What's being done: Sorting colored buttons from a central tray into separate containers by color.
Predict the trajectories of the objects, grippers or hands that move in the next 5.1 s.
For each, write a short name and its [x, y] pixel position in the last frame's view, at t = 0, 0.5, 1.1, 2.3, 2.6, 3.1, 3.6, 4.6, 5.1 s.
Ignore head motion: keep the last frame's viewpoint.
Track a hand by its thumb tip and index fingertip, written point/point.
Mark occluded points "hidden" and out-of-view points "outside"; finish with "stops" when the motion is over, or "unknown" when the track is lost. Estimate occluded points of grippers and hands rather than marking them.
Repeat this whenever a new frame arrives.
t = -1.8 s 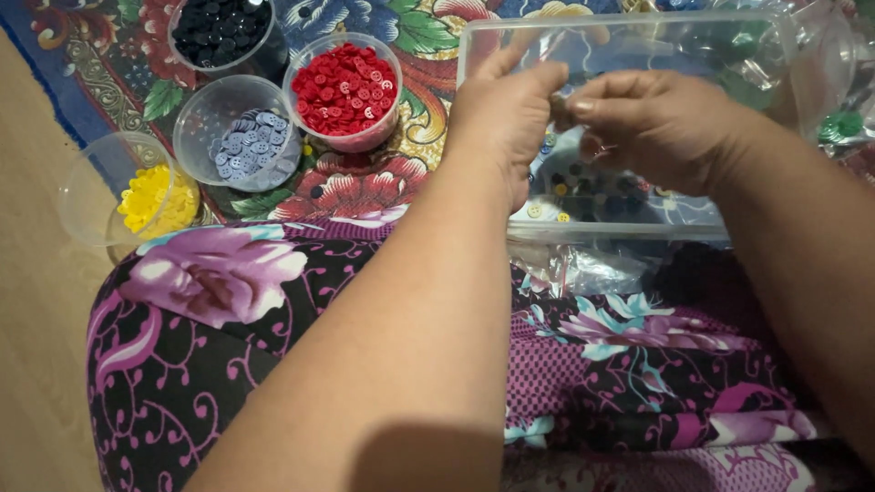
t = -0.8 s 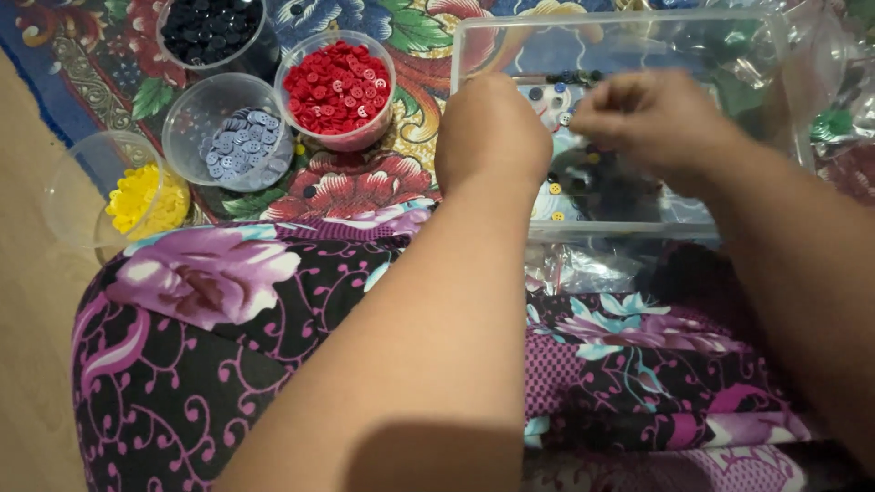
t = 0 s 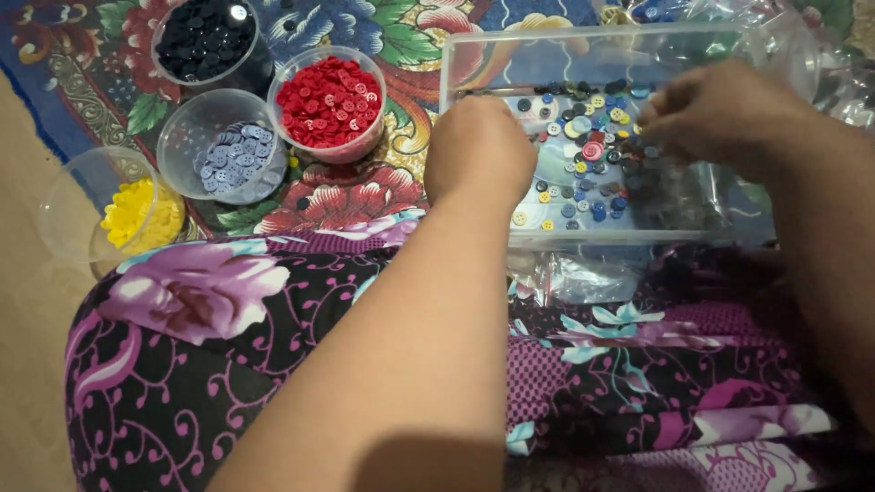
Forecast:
left hand: [502, 138]/[510, 145] [532, 138]/[502, 148] [511, 150]/[510, 147] [515, 146]/[522, 150] [517, 143]/[523, 146] [524, 144]/[533, 139] [512, 136]/[526, 142] [513, 149]/[529, 149] [518, 153]/[535, 148]
right hand: [645, 136]/[652, 128] [618, 168]/[621, 160] [594, 182]/[581, 171] [560, 191]/[563, 185] [555, 195]/[561, 186] [557, 137]/[562, 136] [644, 143]/[647, 136] [628, 205]/[615, 194] [605, 156]/[606, 156]

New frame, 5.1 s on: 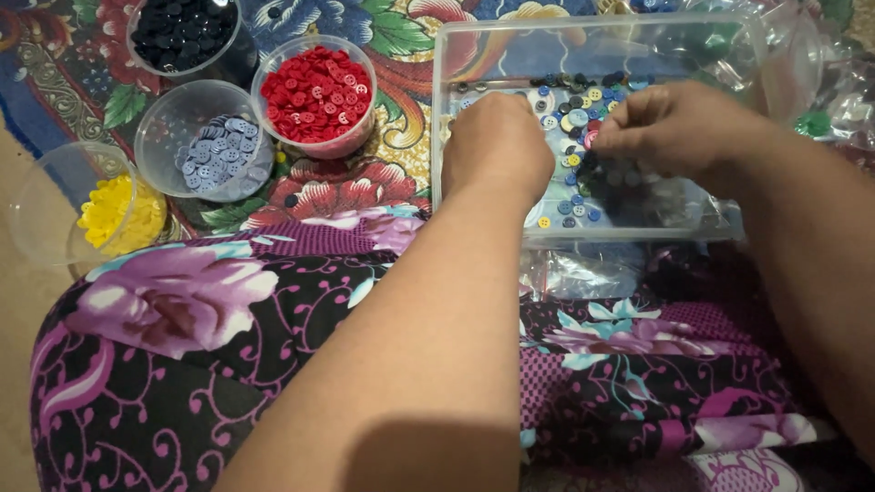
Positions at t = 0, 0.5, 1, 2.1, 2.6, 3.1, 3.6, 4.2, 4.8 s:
left hand: [513, 146]/[530, 141] [539, 150]/[546, 145] [524, 149]/[538, 149] [531, 152]/[544, 144] [530, 149]/[541, 141] [530, 158]/[529, 153] [523, 169]/[519, 163] [533, 159]/[534, 155] [530, 142]/[531, 143]
right hand: [602, 149]/[603, 150] [578, 141]/[572, 141] [652, 140]/[644, 125] [596, 130]/[595, 118] [626, 105]/[591, 95] [589, 137]/[569, 94] [634, 142]/[640, 127] [663, 122]/[647, 77] [655, 111]/[636, 82]

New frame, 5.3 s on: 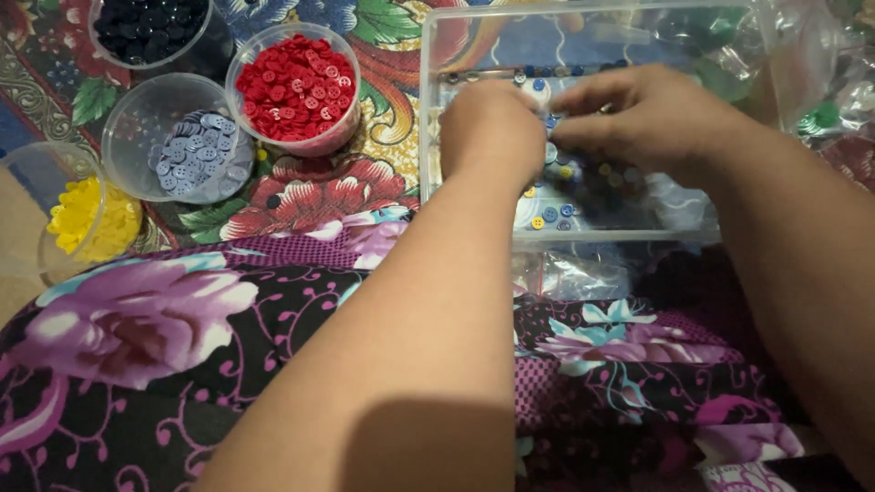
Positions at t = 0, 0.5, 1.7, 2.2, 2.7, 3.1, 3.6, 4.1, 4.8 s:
small clear plastic bag: [530, 98] [543, 135] [553, 177] hidden hidden hidden hidden hidden [540, 140]
left hand: [521, 119]/[533, 116] [513, 103]/[532, 69] [528, 171]/[528, 173] [506, 205]/[520, 180] [513, 234]/[514, 212] [520, 209]/[513, 203] [502, 126]/[485, 134] [513, 137]/[493, 109] [512, 147]/[512, 139]
right hand: [565, 138]/[552, 118] [573, 103]/[561, 118] [557, 179]/[565, 185] [639, 139]/[628, 150] [611, 178]/[631, 113] [623, 144]/[634, 144] [607, 137]/[609, 122] [595, 166]/[603, 154] [551, 156]/[552, 150]

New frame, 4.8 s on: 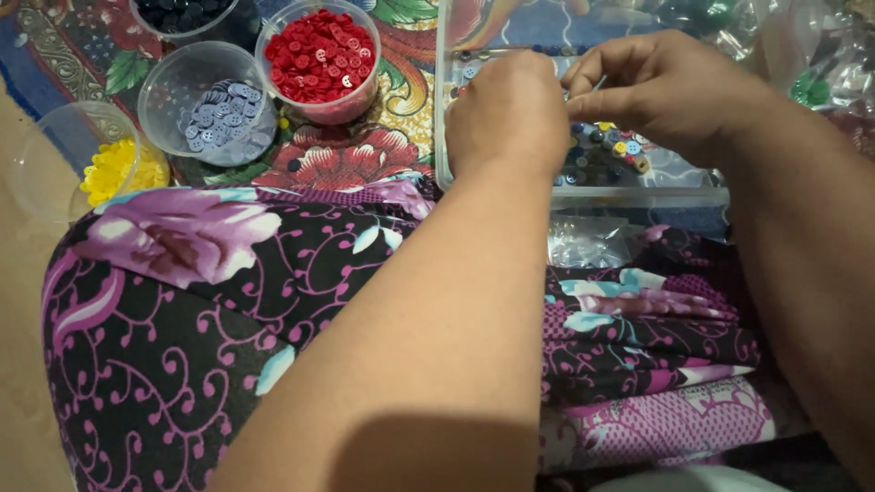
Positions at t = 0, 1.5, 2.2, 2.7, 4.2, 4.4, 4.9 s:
small clear plastic bag: [566, 98] hidden hidden [552, 103] [538, 89] [536, 90] [523, 75]
small dark brown button: hidden hidden [579, 98] [553, 100] hidden hidden hidden
left hand: [539, 105]/[538, 100] [510, 83]/[520, 80] [518, 100]/[526, 96] [525, 106]/[523, 97] [504, 97]/[502, 86] [505, 102]/[514, 85] [513, 96]/[506, 99]
right hand: [576, 114]/[578, 108] [577, 163]/[568, 145] [587, 86]/[584, 92] [563, 114]/[553, 124] [556, 95]/[559, 83] [553, 99]/[555, 94] [647, 124]/[642, 114]

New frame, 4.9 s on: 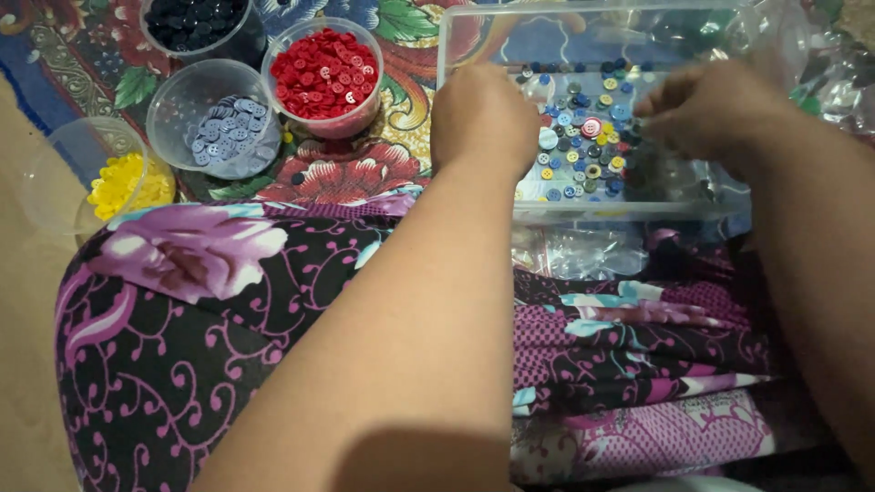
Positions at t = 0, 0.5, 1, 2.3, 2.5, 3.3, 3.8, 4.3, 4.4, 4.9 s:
left hand: [516, 105]/[509, 108] [509, 112]/[507, 113] [541, 110]/[516, 107] [514, 100]/[504, 101] [516, 103]/[514, 99] [519, 98]/[503, 102] [516, 106]/[501, 113] [522, 136]/[511, 130] [571, 156]/[543, 137] [538, 159]/[524, 154]
right hand: [649, 133]/[645, 123] [622, 147]/[626, 143] [611, 135]/[612, 120] [608, 129]/[590, 152] [685, 133]/[694, 92] [624, 166]/[642, 158] [611, 173]/[627, 187] [655, 144]/[644, 131] [662, 168]/[643, 157] [600, 211]/[558, 211]

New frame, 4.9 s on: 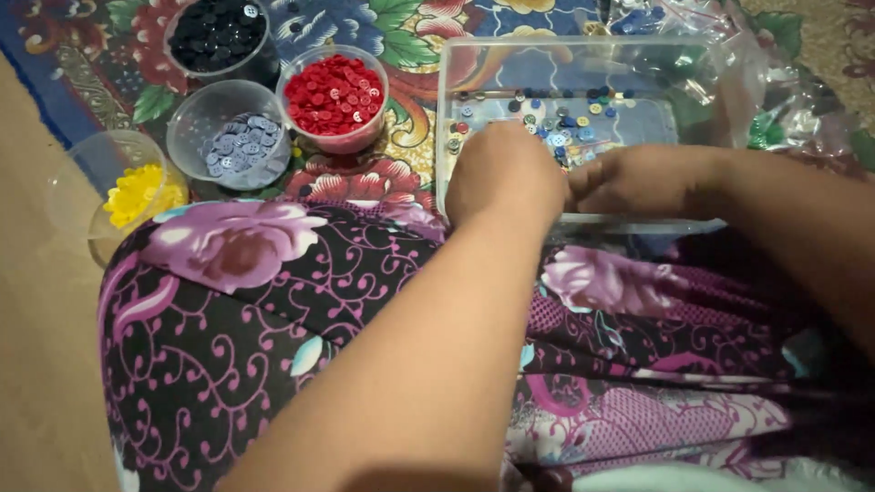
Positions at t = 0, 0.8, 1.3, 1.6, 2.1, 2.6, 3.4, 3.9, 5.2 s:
left hand: [531, 169]/[518, 165] [494, 122]/[483, 124] [449, 120]/[450, 118] [462, 128]/[460, 125] [459, 139]/[457, 132] [472, 146]/[466, 146] [484, 151]/[472, 151] [476, 145]/[484, 150] [488, 147]/[490, 157]
right hand: [591, 216]/[552, 219] [553, 214]/[540, 225] [523, 220]/[492, 226] [484, 200]/[474, 201] [534, 160]/[505, 137] [512, 168]/[512, 164] [519, 131]/[521, 146] [509, 124]/[505, 134] [518, 114]/[518, 124]

